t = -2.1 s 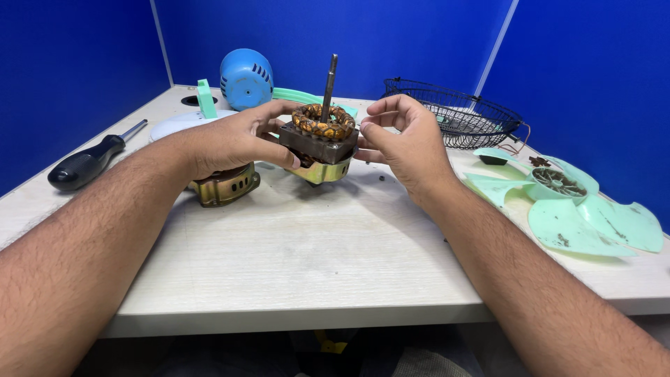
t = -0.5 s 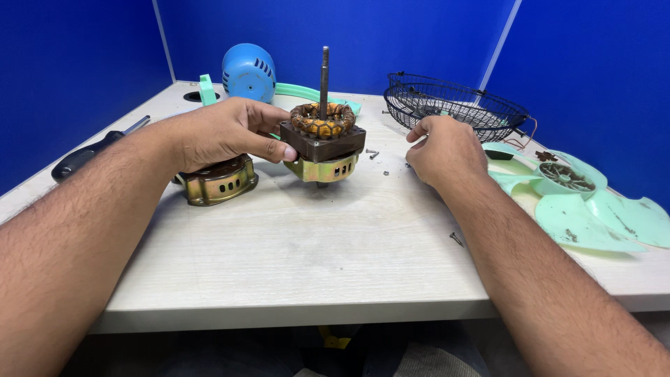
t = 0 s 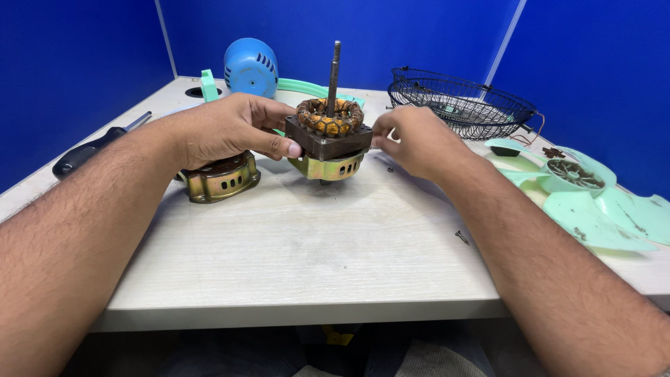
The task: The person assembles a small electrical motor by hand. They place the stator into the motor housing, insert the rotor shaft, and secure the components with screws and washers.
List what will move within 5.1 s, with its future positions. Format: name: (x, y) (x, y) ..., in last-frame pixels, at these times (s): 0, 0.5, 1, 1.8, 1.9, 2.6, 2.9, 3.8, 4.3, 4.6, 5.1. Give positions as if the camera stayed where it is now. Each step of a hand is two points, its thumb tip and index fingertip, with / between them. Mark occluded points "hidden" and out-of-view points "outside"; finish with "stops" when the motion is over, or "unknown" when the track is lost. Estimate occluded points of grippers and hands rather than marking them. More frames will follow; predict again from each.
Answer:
long metal bolt: (377, 136) (375, 118) (370, 124) hidden hidden hidden hidden hidden hidden hidden hidden
left hand: (300, 151)/(313, 127) (302, 148)/(313, 130) (302, 148)/(314, 128) (300, 144)/(307, 126) (300, 143)/(306, 125) (324, 156)/(312, 117) (323, 157)/(310, 121) (324, 155)/(310, 115) (324, 155)/(307, 115) (321, 156)/(302, 117) (320, 158)/(298, 117)
right hand: (373, 148)/(370, 142) (387, 105)/(377, 104) (380, 119)/(373, 115) (362, 151)/(357, 111) (359, 149)/(357, 111) (350, 143)/(354, 112) (356, 136)/(355, 111) (376, 109)/(369, 108) (396, 153)/(392, 146) (413, 133)/(395, 133) (415, 155)/(396, 140)

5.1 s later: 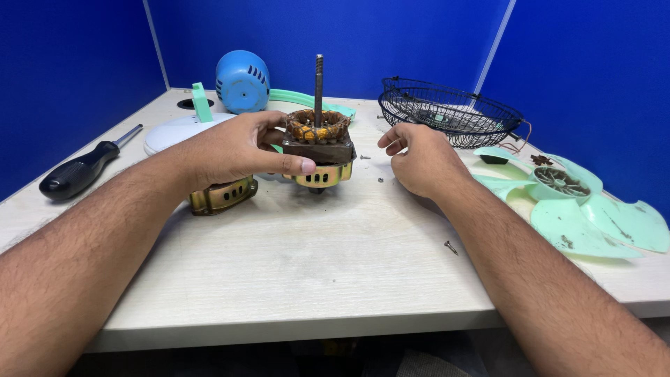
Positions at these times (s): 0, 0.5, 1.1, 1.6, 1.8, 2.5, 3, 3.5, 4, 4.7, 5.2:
motor stator with shaft and brass housing: (318, 150) (316, 141) (304, 180) (312, 186) (324, 161) (332, 118) (331, 124) (334, 126) (334, 127) (333, 125) (331, 121)
left hand: (309, 171)/(288, 131) (308, 166)/(286, 129) (278, 222)/(281, 154) (303, 223)/(288, 163) (314, 189)/(300, 151) (331, 133)/(313, 119) (328, 137)/(310, 121) (330, 142)/(313, 122) (329, 145)/(312, 118) stops
right hand: (405, 165)/(386, 151) (413, 164)/(392, 148) (429, 196)/(405, 185) (413, 191)/(381, 187) (398, 167)/(377, 165) (405, 145)/(380, 141) (406, 150)/(377, 145) (403, 149)/(381, 135) (394, 150)/(376, 133) (384, 149)/(381, 133) (403, 150)/(377, 144)

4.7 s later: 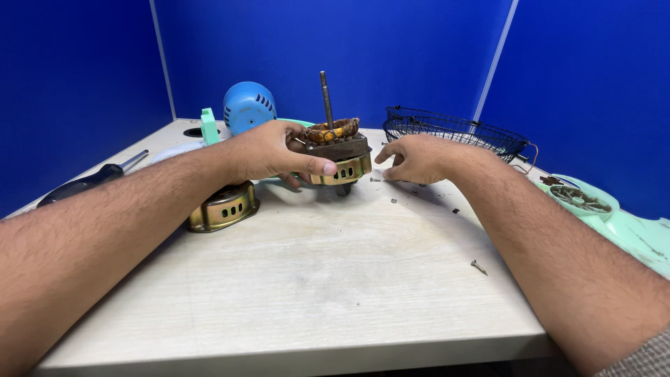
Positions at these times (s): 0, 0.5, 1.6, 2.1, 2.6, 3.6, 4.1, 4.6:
motor stator with shaft and brass housing: (336, 152) (335, 148) (340, 153) (342, 152) (340, 151) (329, 142) (318, 148) (309, 133)
left hand: (332, 168)/(314, 146) (330, 167)/(312, 145) (331, 170)/(322, 146) (333, 166)/(320, 142) (337, 167)/(317, 149) (326, 156)/(309, 140) (307, 163)/(294, 128) (297, 145)/(295, 124)
right hand: (387, 177)/(383, 161) (406, 177)/(379, 172) (392, 168)/(372, 169) (372, 166)/(372, 165) (384, 171)/(380, 163) (382, 168)/(379, 156) (416, 132)/(411, 125) (417, 155)/(418, 134)

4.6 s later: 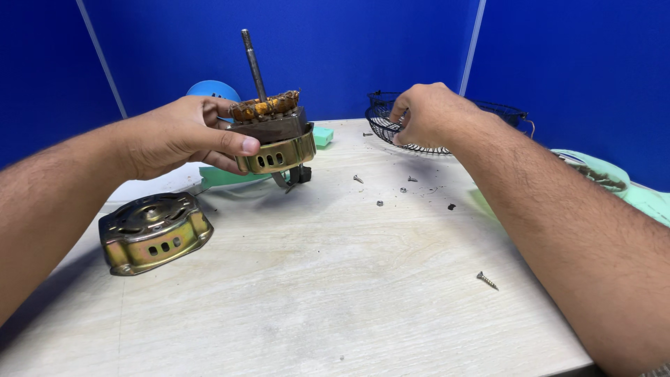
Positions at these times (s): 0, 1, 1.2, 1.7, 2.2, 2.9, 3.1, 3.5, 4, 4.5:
motor stator with shaft and brass housing: (271, 131) (239, 98) (246, 108) (236, 103) (274, 142) (286, 156) (276, 153) (277, 152) (278, 156) (281, 156)
black knob with threaded stud: (301, 174) (301, 174) (301, 174) (307, 179) (376, 155) stops
short silver screw: (358, 179) (358, 179) (358, 179) (358, 179) (358, 179) (358, 179) (358, 179) (380, 173) (408, 174) (408, 174)
left hand: (255, 147)/(256, 122) (220, 113)/(227, 91) (225, 121)/(232, 96) (217, 117)/(224, 98) (256, 158)/(249, 122) (272, 172)/(259, 135) (266, 171)/(255, 139) (260, 171)/(260, 136) stops
right hand: (401, 144)/(399, 120) (374, 156)/(373, 146) (337, 175)/(334, 170) (319, 185)/(307, 181) (369, 156)/(363, 148) (426, 168)/(424, 159) (422, 166)/(417, 155) (390, 183)/(378, 168) (443, 163)/(433, 142) (398, 199)/(399, 192)

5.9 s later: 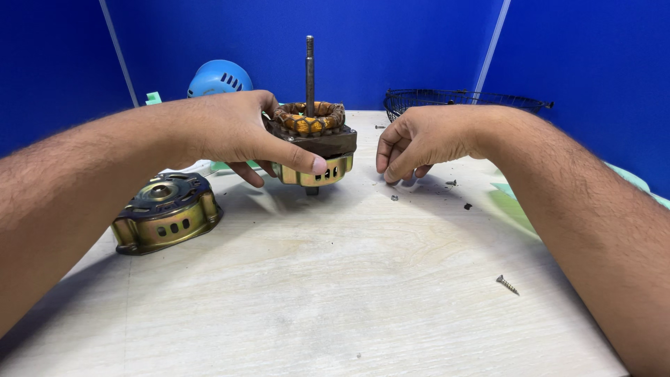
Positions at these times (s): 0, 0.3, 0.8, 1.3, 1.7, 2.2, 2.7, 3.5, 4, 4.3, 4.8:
mint green curved bracket: (225, 167) (225, 167) (225, 167) (225, 167) (225, 167) (259, 109) (276, 108) (274, 115) stops
white round fan base with green post: (188, 168) (188, 168) (188, 168) (188, 168) (188, 168) (188, 168) (188, 168) (188, 168) (148, 132) (107, 80) (127, 122)
small metal nut: (385, 178) (382, 176) (376, 178) (370, 182) stops
left hand: (321, 171)/(281, 125) (337, 174)/(301, 151) (322, 173)/(305, 139) (310, 167)/(302, 134) (238, 168)/(228, 136) (223, 115)/(199, 94) (251, 115)/(239, 104) (168, 92)/(136, 68) (129, 79)/(107, 69) (70, 12)/(78, 22) (119, 71)/(94, 56)
right hand: (382, 184)/(386, 177) (381, 182)/(380, 175) (354, 183)/(341, 131) (342, 164)/(342, 119) (349, 170)/(341, 125) (344, 170)/(340, 125) (353, 174)/(338, 129) (353, 172)/(340, 129) (348, 173)/(340, 126) stops

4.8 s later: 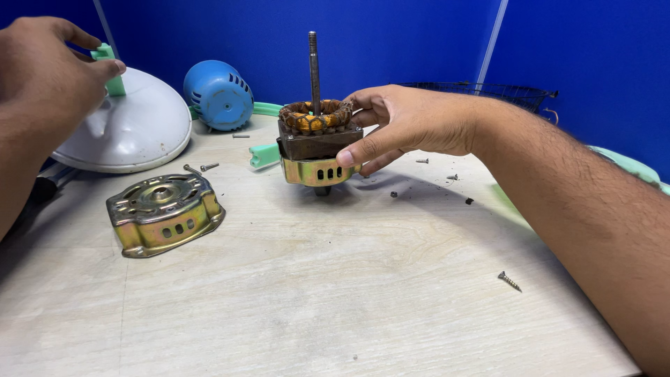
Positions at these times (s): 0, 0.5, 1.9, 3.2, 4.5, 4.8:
white round fan base with green post: (120, 120) (127, 147) (103, 132) stops
long metal bolt: (209, 167) (209, 167) (275, 121) hidden (274, 122) hidden
left hand: (113, 69)/(87, 54) (118, 101)/(87, 87) (263, 124)/(260, 120) (293, 123)/(294, 118) (266, 123)/(265, 129) (261, 122)/(261, 119)

